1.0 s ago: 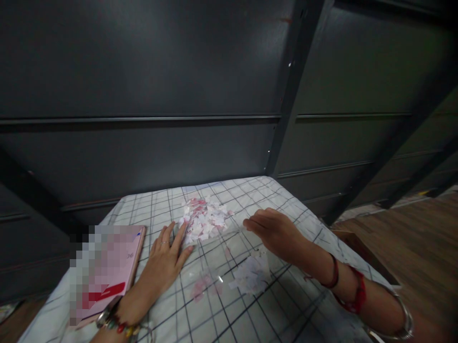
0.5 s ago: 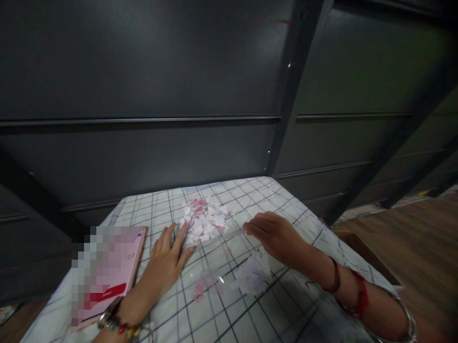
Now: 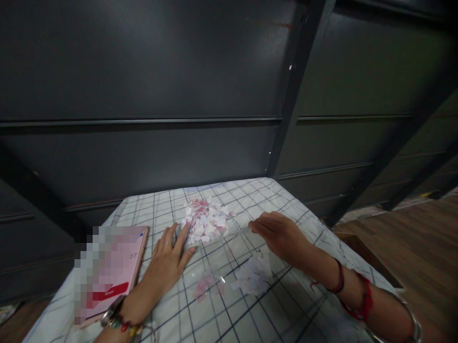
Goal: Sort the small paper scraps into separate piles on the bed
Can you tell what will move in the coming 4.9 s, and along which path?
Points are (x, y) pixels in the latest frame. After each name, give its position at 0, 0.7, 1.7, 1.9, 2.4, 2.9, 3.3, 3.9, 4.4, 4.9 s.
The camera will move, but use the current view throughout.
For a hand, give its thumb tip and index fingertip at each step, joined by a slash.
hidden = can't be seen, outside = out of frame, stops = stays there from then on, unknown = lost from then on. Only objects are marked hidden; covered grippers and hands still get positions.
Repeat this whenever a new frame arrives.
translucent plastic stencil ruler: (242, 232) (236, 234) (230, 241) (222, 241) (255, 232) (241, 247) (239, 253) (235, 247) (233, 247) (244, 249)
pink paper scrap: (230, 255) (230, 255) (230, 255) (230, 255) (229, 257) (222, 263) (215, 266) (206, 272) hidden hidden
right hand: (258, 226)/(253, 233) (249, 231)/(244, 235) (241, 235)/(234, 238) (235, 237)/(230, 241) (271, 224)/(264, 229) (255, 236)/(251, 240) (255, 242)/(250, 246) (248, 237)/(244, 241) (245, 240)/(239, 242) (257, 240)/(251, 243)

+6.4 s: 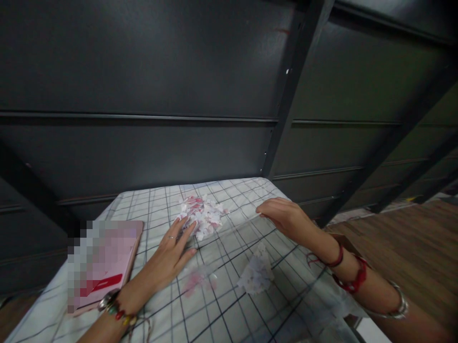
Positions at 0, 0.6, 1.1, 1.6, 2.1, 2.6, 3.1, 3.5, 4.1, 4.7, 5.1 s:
translucent plastic stencil ruler: (249, 218) (237, 205) (243, 206) (243, 206) (243, 208) (249, 208) (247, 205) (245, 210) stops
bunch of white paper scraps: hidden hidden hidden (223, 227) (228, 234) stops
right hand: (263, 213)/(256, 217) (248, 197)/(238, 198) (258, 199)/(244, 202) (257, 200)/(243, 201) (257, 201)/(244, 202) (261, 201)/(252, 205) (260, 200)/(249, 202) (258, 203)/(247, 207) stops

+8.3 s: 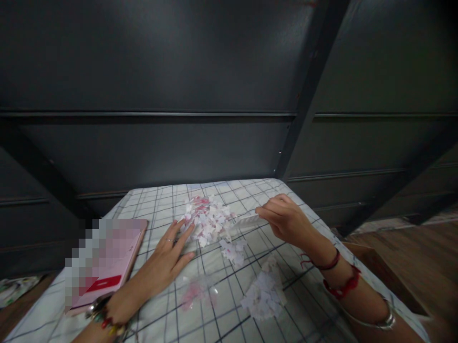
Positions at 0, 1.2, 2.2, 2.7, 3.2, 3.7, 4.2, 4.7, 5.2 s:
translucent plastic stencil ruler: (250, 222) (250, 222) (248, 229) (250, 233) (256, 238) (253, 213) (251, 218) stops
bunch of white paper scraps: (233, 252) (234, 251) (237, 257) (240, 261) (249, 269) stops
right hand: (271, 212)/(258, 216) (271, 213)/(257, 218) (261, 217)/(254, 226) (263, 217)/(259, 226) (266, 220)/(263, 230) (269, 206)/(256, 209) (269, 210)/(256, 215) stops

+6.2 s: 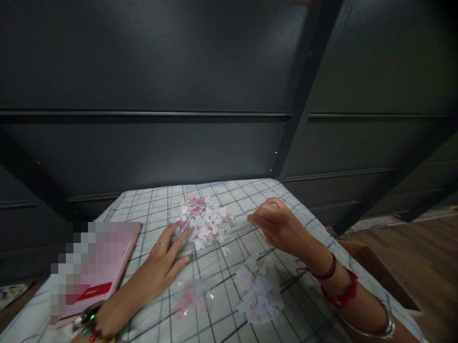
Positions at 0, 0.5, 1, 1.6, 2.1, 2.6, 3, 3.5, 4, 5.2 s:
translucent plastic stencil ruler: (244, 226) (247, 232) (247, 236) (234, 232) (231, 234) (219, 242) (218, 241) (216, 245) (224, 236) (243, 250)
small cluster of white paper scraps: (225, 251) (226, 255) (231, 270) (234, 279) hidden hidden hidden hidden hidden hidden
single white paper scrap: hidden hidden hidden hidden hidden hidden (189, 259) (183, 260) (192, 257) (213, 284)
right hand: (262, 218)/(252, 225) (264, 220)/(254, 228) (262, 224)/(253, 232) (252, 223)/(240, 226) (248, 225)/(236, 230) (228, 240)/(224, 241) (227, 245)/(221, 246) (227, 251)/(221, 253) (238, 236)/(230, 238) (255, 232)/(251, 242)

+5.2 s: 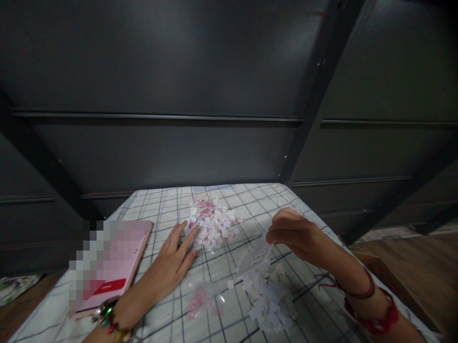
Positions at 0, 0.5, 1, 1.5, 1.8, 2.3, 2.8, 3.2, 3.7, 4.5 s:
translucent plastic stencil ruler: (260, 252) (262, 253) (261, 254) (262, 253) (262, 253) (266, 241) (259, 229) (255, 228) (252, 233) (244, 240)
left hand: (192, 251)/(198, 228) (206, 276)/(225, 262) (213, 287)/(232, 284) (213, 287)/(233, 282) (216, 290)/(233, 284) (215, 285)/(225, 283) (204, 259)/(214, 249) (196, 248)/(202, 235) stops
right hand: (272, 235)/(267, 244) (275, 235)/(269, 245) (273, 236)/(268, 245) (275, 235)/(269, 245) (275, 233)/(270, 246) (281, 227)/(274, 239) (278, 220)/(269, 228) (273, 222)/(263, 228) (270, 228)/(260, 236) (263, 235)/(252, 240)

